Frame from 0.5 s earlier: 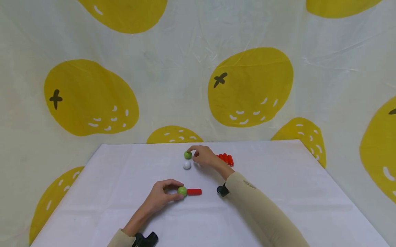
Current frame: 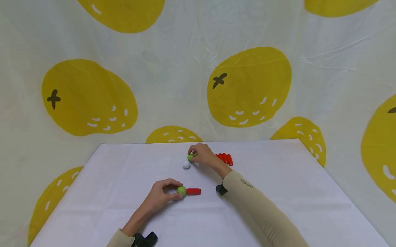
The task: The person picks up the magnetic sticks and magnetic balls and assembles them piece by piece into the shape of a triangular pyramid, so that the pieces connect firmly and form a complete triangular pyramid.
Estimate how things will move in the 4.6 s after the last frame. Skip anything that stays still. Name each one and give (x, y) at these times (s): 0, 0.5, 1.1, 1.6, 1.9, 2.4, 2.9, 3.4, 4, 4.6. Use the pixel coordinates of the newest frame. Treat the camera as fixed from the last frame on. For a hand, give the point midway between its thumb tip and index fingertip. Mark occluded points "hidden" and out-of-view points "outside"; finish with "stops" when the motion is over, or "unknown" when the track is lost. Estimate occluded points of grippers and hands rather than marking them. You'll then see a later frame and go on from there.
green magnetic ball: (191, 157) (193, 158) (197, 163) (203, 174) (206, 181) (206, 189) stops
right hand: (193, 158) (195, 158) (199, 164) (205, 174) (209, 182) (208, 190) (207, 191) (207, 191) (210, 185) (219, 172)

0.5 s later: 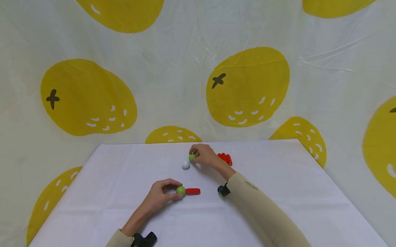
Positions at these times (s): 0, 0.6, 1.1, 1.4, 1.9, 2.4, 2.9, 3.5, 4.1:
green magnetic ball: (192, 158) (196, 162) (203, 174) (206, 181) (206, 189) stops
right hand: (194, 158) (198, 163) (205, 174) (208, 182) (208, 189) (207, 190) (206, 191) (209, 185) (218, 172)

